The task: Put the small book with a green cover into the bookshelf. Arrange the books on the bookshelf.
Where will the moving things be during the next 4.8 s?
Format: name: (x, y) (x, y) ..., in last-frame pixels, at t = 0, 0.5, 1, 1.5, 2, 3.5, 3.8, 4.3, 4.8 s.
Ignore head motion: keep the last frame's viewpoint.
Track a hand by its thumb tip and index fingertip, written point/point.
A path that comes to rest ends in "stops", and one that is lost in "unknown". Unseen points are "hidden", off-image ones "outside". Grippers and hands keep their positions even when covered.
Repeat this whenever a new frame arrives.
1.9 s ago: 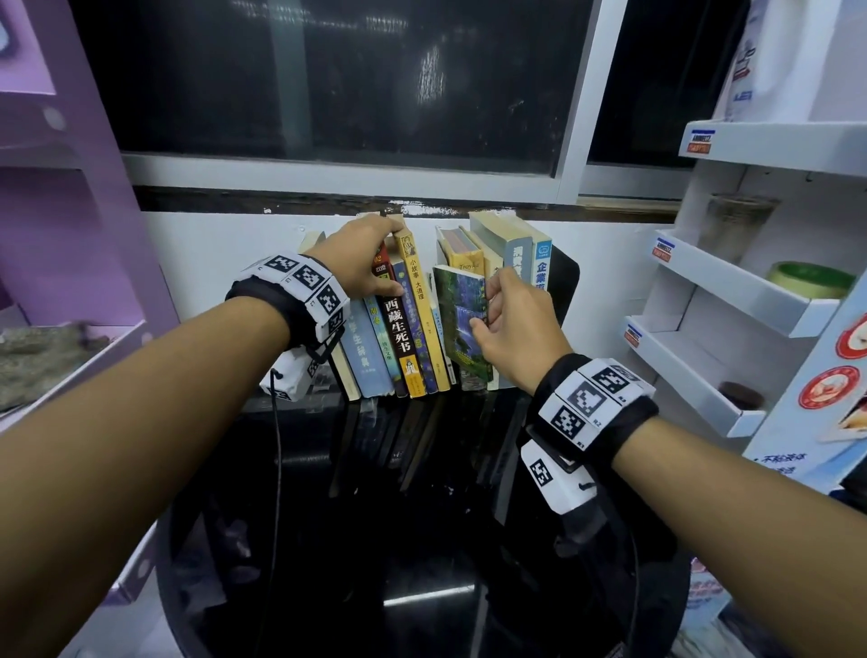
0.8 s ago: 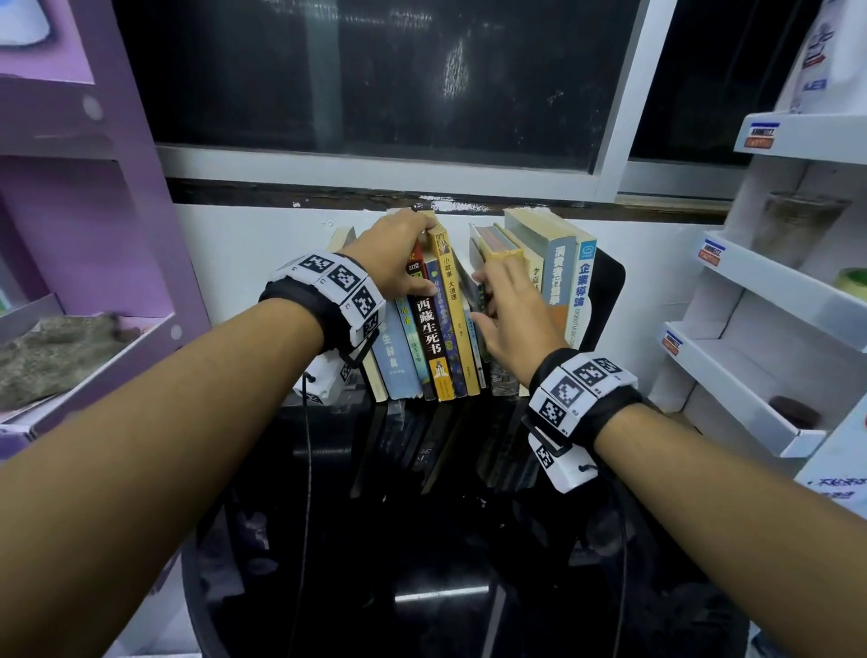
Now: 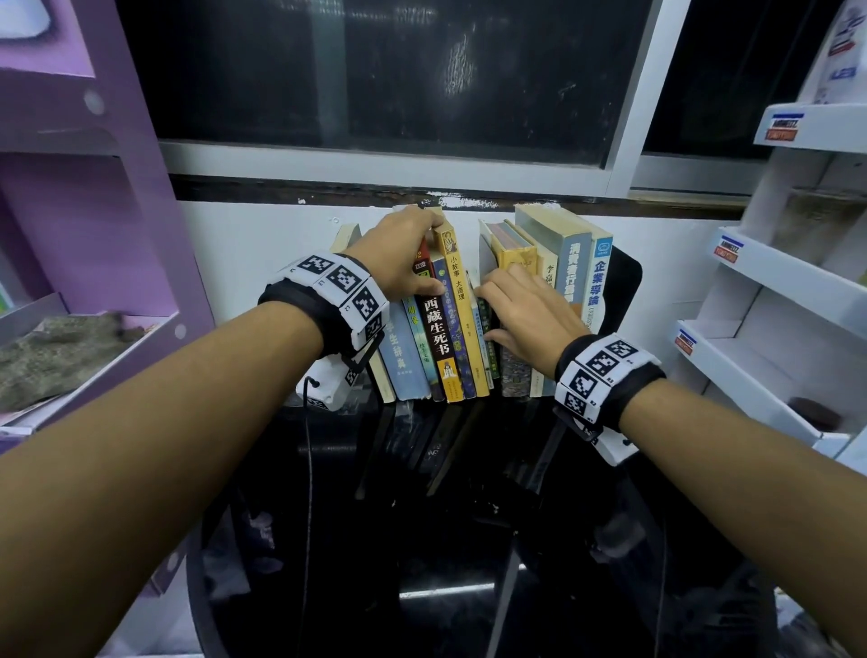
small green book: (489, 339) (489, 342) (497, 341) (497, 341) (497, 341) (503, 346) stops
bunch of books with blue, black and yellow spines: (429, 323) (429, 324) (425, 318) (428, 314) (455, 313) (447, 315) stops
bunch of books with gold, white and gray-blue spines: (550, 298) (550, 298) (550, 298) (556, 313) (569, 316) (562, 305) stops
left hand: (443, 285)/(438, 223) (442, 287)/(439, 224) (432, 280)/(438, 215) (416, 284)/(419, 215) (481, 280)/(485, 213) (471, 281)/(476, 212) (470, 281)/(474, 211) stops
right hand: (492, 348)/(488, 301) (492, 351)/(492, 306) (508, 290)/(517, 234) (538, 284)/(539, 222) (556, 283)/(565, 229) (488, 334)/(501, 297) (500, 332)/(505, 297) (505, 344)/(504, 305) (490, 338)/(487, 305)

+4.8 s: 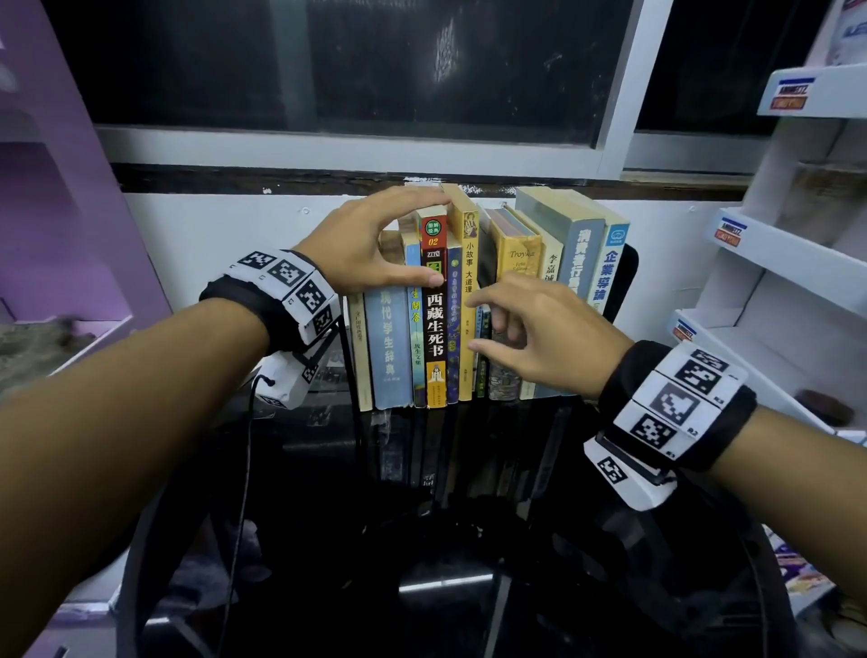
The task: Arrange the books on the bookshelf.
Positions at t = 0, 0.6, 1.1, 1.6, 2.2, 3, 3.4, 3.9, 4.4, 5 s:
left hand: (438, 274)/(446, 195) (421, 231)/(440, 191) (426, 245)/(442, 195) (429, 241)/(447, 194) (432, 234)/(448, 192) (435, 235)/(451, 191) (435, 233)/(450, 190) (443, 237)/(459, 186) (445, 235)/(458, 188) (469, 244)/(478, 183)
right hand: (469, 340)/(466, 302) (405, 373)/(362, 319) (402, 385)/(359, 321) (403, 383)/(357, 334) (404, 385)/(360, 333) (404, 388)/(362, 334) (406, 387)/(363, 336) (469, 368)/(435, 304) (473, 381)/(438, 309) (507, 322)/(527, 226)

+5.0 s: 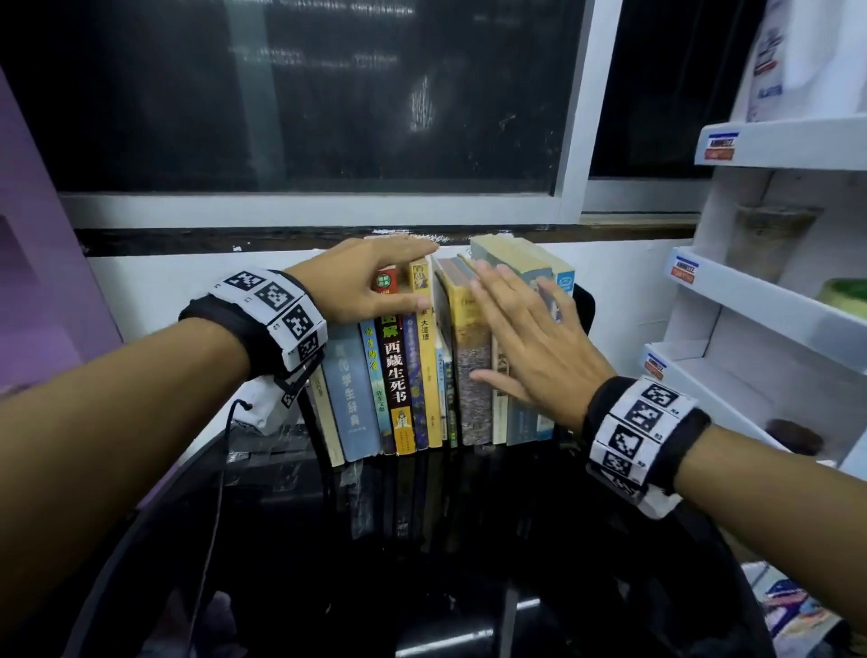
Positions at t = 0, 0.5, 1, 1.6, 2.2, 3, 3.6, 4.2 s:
left hand: (426, 299)/(433, 240) (429, 307)/(431, 243) (429, 306)/(432, 242) (429, 306)/(434, 241) (431, 306)/(435, 240) (466, 313)/(464, 278) (475, 312)/(463, 280) (484, 313)/(481, 265)
right hand: (470, 372)/(481, 279) (477, 373)/(483, 280) (483, 371)/(484, 277) (496, 375)/(480, 276) (492, 375)/(480, 277) (518, 351)/(520, 262) (517, 347)/(519, 260) (533, 349)/(524, 261)

